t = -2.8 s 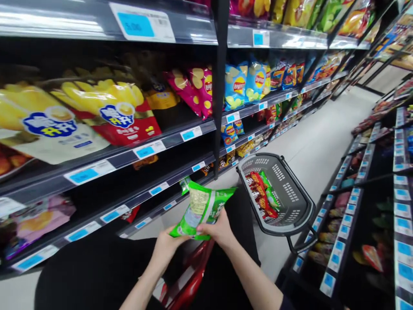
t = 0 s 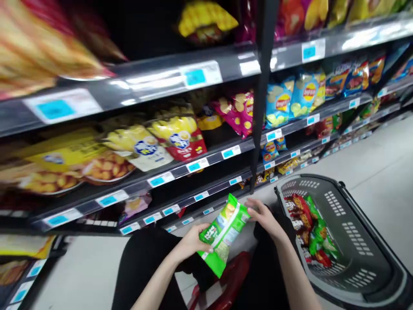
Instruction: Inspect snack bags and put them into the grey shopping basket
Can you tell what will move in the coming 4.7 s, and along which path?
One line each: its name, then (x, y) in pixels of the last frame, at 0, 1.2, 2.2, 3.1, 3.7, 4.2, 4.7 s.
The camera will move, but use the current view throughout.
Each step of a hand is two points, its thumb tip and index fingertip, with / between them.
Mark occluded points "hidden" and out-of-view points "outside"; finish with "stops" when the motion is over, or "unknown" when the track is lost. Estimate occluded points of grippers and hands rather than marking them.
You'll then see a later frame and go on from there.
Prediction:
green peanut snack bag: (223, 234) (215, 224) (212, 239) (226, 231) (225, 230) (215, 240) (217, 235)
left hand: (213, 251)/(219, 230) (190, 229)/(194, 230) (210, 241)/(214, 227) (213, 268)/(220, 237) (219, 262)/(220, 244) (204, 253)/(213, 231) (204, 236)/(210, 228)
right hand: (248, 210)/(247, 202) (232, 219)/(236, 223) (212, 239)/(217, 242) (221, 236)/(229, 218) (219, 237)/(229, 218) (223, 233)/(224, 220) (204, 257)/(218, 230)

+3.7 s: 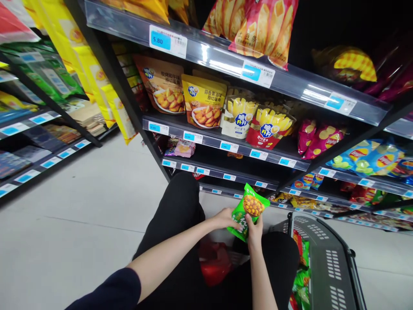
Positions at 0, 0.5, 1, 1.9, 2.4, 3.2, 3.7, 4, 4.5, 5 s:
green peanut snack bag: (248, 213) (240, 214) (240, 213) (226, 206) (245, 207) (247, 210) (247, 206) (246, 200) (244, 206) (244, 199)
left hand: (241, 231)/(243, 220) (241, 216)/(246, 207) (238, 205)/(239, 204) (225, 188)/(223, 188) (231, 195)/(229, 194) (233, 196)/(229, 198) (228, 195)/(229, 196) (230, 198)/(230, 196) (232, 194)/(223, 198) (228, 183)/(227, 191)
right hand: (247, 214)/(255, 207) (252, 213)/(251, 205) (229, 220)/(240, 209) (228, 227)/(231, 217) (267, 217)/(265, 222) (273, 215)/(270, 222) (270, 217)/(267, 216) (267, 216)/(265, 215) (265, 214)/(267, 225) (273, 213)/(265, 217)

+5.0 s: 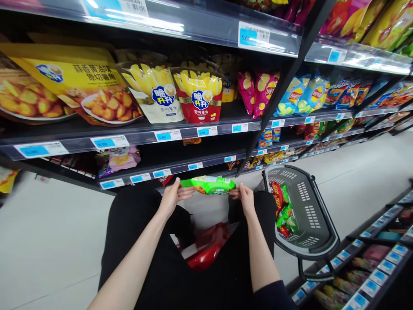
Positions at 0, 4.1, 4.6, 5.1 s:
green peanut snack bag: (208, 185) (275, 217) stops
left hand: (184, 178)/(189, 185) (229, 176)/(227, 175) unknown
right hand: (239, 184)/(235, 190) (270, 211)/(284, 218) unknown

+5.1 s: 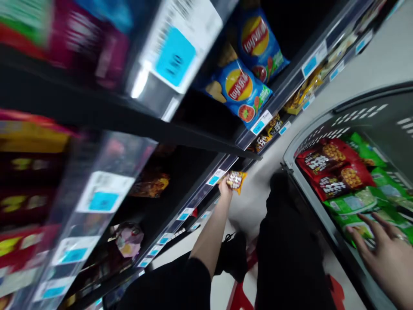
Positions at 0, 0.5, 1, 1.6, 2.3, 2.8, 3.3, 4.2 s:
orange and brown peanut snack bag: (235, 181) (201, 308) outside outside outside outside outside outside
left hand: (228, 175)/(230, 173) outside/(200, 287) outside outside outside outside outside outside/(186, 298)

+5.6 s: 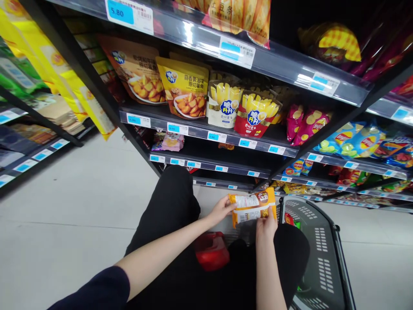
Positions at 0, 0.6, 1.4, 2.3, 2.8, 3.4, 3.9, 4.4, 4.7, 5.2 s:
orange and brown peanut snack bag: (253, 207) (236, 201) (238, 201) (234, 204) (242, 195) (237, 199) (236, 202) (238, 198) (233, 197) (244, 200)
left hand: (238, 204)/(238, 199) (216, 180)/(219, 183) (224, 182)/(223, 187) (221, 186)/(223, 193) (226, 191)/(225, 186) (219, 180)/(217, 182) (219, 182)/(218, 184) (220, 178)/(220, 180) (223, 181)/(220, 179) (231, 201)/(229, 200)
right hand: (270, 205)/(270, 206) (254, 201)/(253, 196) (260, 201)/(258, 199) (258, 206)/(257, 207) (266, 207)/(265, 210) (257, 200)/(254, 200) (259, 205)/(253, 203) (264, 200)/(257, 203) (254, 197)/(249, 203) (265, 199)/(257, 202)

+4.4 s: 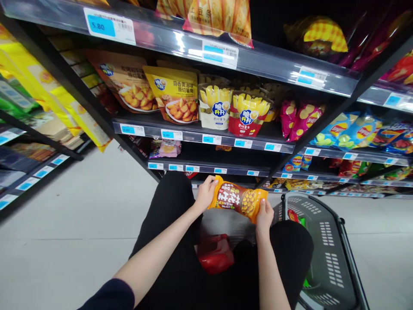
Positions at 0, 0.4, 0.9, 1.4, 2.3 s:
orange and brown peanut snack bag: (237, 199) (233, 199) (244, 201) (246, 197) (226, 204)
left hand: (217, 180)/(218, 183) (221, 184)/(218, 182) (230, 203)/(228, 201) (226, 194)/(227, 195) (220, 186)/(226, 191)
right hand: (264, 199)/(257, 202) (254, 197)/(250, 203) (265, 198)/(258, 201) (269, 197)/(265, 203) (231, 218)/(224, 214)

